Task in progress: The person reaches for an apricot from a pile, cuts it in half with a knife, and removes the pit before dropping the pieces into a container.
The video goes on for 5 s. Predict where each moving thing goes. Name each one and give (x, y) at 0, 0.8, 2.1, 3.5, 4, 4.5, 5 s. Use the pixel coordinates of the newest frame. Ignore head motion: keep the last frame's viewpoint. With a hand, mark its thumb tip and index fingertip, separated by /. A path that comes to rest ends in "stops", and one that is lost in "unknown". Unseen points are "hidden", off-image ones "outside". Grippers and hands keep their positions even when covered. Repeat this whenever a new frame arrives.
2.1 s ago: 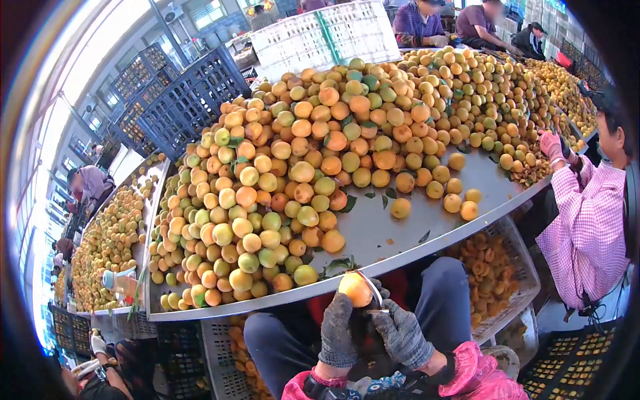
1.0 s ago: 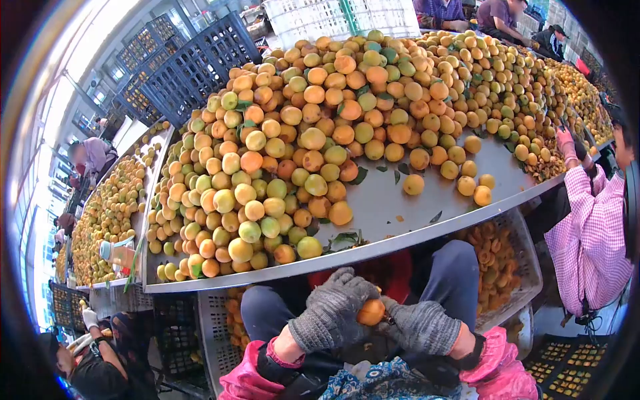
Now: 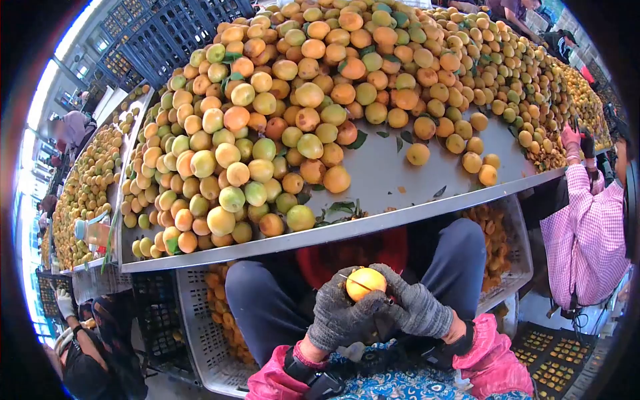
orange apricot: (366, 285) (368, 290) (370, 298) (354, 305) (358, 298) (347, 313) (347, 313)
left hand: (381, 296)/(367, 273) (373, 303)/(366, 282) (364, 321)/(354, 292) (340, 311)/(339, 293) (209, 325)/(199, 307) (328, 306)/(343, 289) (329, 307)/(332, 301)
right hand: (379, 310)/(381, 261) (378, 307)/(376, 270) (380, 314)/(371, 283) (351, 322)/(350, 286) (352, 324)/(356, 301) (355, 330)/(349, 319) (353, 323)/(351, 301)

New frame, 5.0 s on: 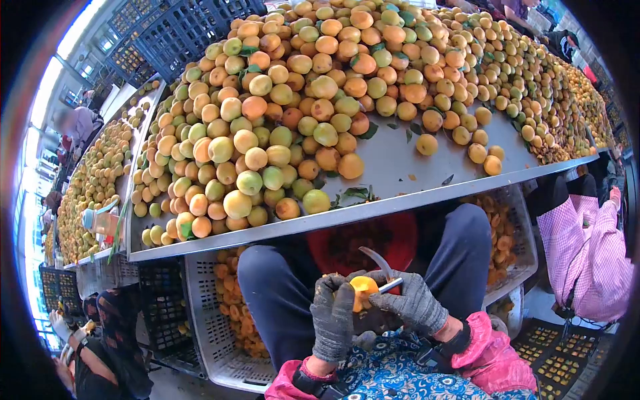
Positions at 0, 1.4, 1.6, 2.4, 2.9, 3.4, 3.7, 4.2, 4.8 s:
curved pitting knife: (388, 274) (387, 267) (372, 292) (380, 284) (357, 286) (372, 262) (376, 238) (394, 216) (393, 228)
orange apricot: (363, 291) (358, 285) (359, 286) (351, 278) (334, 282) (200, 277) hidden hidden hidden
yellow-green apricot: (278, 155) (278, 155) (278, 155) (278, 155) (278, 155) (278, 155) (291, 165) (320, 186) (366, 221)
left hand: (346, 284)/(348, 279) (353, 281)/(352, 274) (357, 282)/(358, 273) (332, 264)/(357, 268) (326, 271)/(337, 275) (207, 280)/(193, 270) (285, 163)/(279, 138) (323, 148)/(317, 125) (359, 231)/(366, 214)
right hand: (369, 300)/(366, 279) (367, 279)/(367, 267) (364, 296)/(362, 274) (375, 289)/(367, 271) (346, 299)/(340, 282) (377, 278)/(375, 267) (375, 257)/(374, 247) (394, 233)/(385, 224) (391, 248)/(383, 240)

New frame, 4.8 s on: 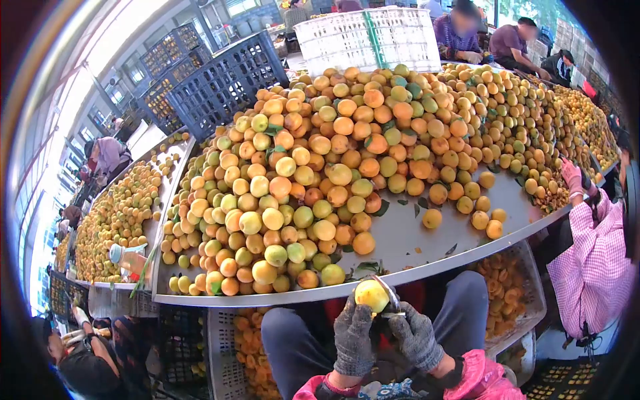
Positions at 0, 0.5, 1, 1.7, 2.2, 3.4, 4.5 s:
curved pitting knife: (393, 301) (377, 337) (373, 341) (381, 334) (377, 338) (390, 319) (370, 319)
yellow-green apricot: (371, 296) (359, 327) (355, 346) (365, 327) (368, 333) (372, 333) (351, 343)
left hand: (363, 305)/(371, 290) (357, 337)/(356, 311) (363, 363)/(358, 332) (368, 348)/(349, 316) (382, 339)/(366, 319) (371, 344)/(369, 325) (335, 341)/(357, 323)
right hand: (390, 318)/(385, 310) (375, 345)/(370, 334) (378, 355)/(380, 349) (378, 349)/(376, 314) (378, 356)/(378, 312) (390, 331)/(383, 326) (361, 339)/(363, 326)

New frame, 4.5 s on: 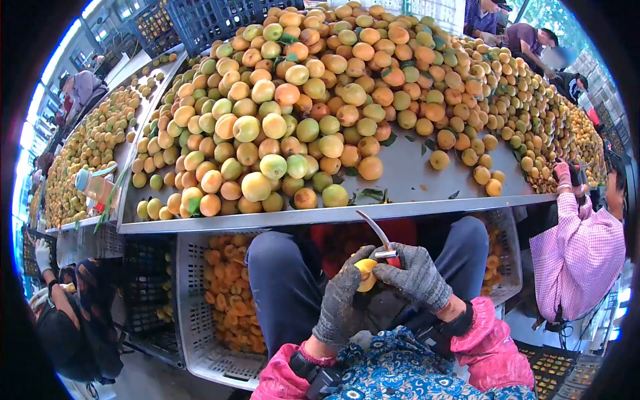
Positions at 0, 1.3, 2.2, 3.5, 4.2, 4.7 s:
curved pitting knife: (387, 246) (415, 225) (429, 218) (404, 220) (410, 237) (410, 219)
yellow-green apricot: (365, 274) (389, 299) (387, 299) (385, 308) (380, 302) (388, 302)
left hand: (353, 268)/(371, 251) (404, 305)/(394, 279) (392, 289)/(396, 283) (394, 302)/(393, 292) (379, 283)/(384, 279) (393, 284)/(395, 278)
right hand: (377, 270)/(376, 255) (399, 246)/(390, 247) (417, 231)/(399, 242) (394, 231)/(388, 249) (397, 255)/(388, 252) (406, 223)/(395, 239)

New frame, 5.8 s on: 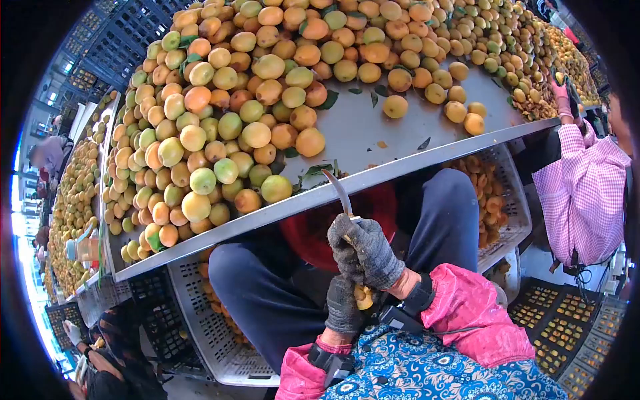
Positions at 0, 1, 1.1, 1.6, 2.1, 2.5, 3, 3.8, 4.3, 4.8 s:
curved pitting knife: (347, 206) (361, 249) (360, 255) (350, 268) (362, 254) (344, 272) (348, 265) (363, 263) (383, 231) (400, 203)
yellow-green apricot: (363, 297) (339, 270) (341, 274) (337, 266) (347, 274) (344, 274) (341, 277) (336, 283) (185, 305) hidden
left hand: (380, 291)/(364, 276) (325, 265)/(338, 257) (327, 270)/(337, 264) (325, 263)/(325, 257) (334, 269)/(342, 263) (331, 271)/(338, 270) (342, 265)/(348, 267) (321, 269)/(352, 276) (189, 305)/(169, 290) (329, 149)/(311, 131)
right hand: (341, 221)/(336, 241) (345, 275)/(345, 252) (347, 280)/(345, 256) (342, 285)/(343, 248) (349, 283)/(347, 258) (347, 293)/(349, 258) (346, 283)/(350, 260) (355, 279)/(354, 261) (366, 252)/(366, 239) (391, 223)/(385, 209)

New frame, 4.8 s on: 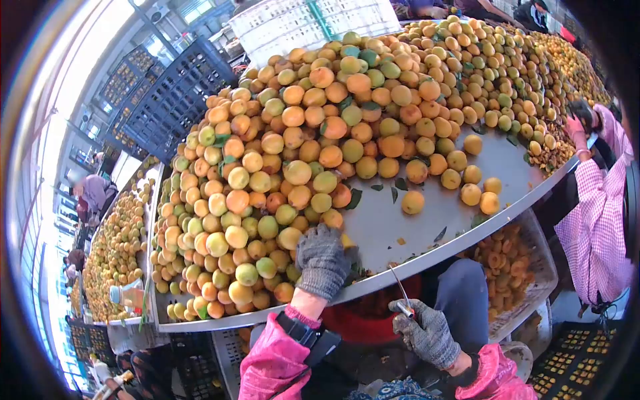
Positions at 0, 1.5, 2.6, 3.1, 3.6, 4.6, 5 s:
curved pitting knife: (407, 303) (391, 362) (389, 360) (376, 348) (367, 352) stops
yellow-orange apricot: (346, 242) (367, 354) (358, 358) (349, 338) (342, 344) stops
left hand: (352, 252)/(336, 237) (365, 379)/(355, 343) (364, 381)/(355, 346) (354, 365)/(338, 332) (350, 364)/(340, 339) (351, 361)/(335, 333) (354, 353)/(338, 332)
right hand: (397, 321)/(395, 307) (385, 378)/(382, 360) (396, 383)/(391, 371) (369, 363)/(367, 324) (363, 366)/(357, 328) (366, 363)/(362, 321) (364, 366)/(358, 325)

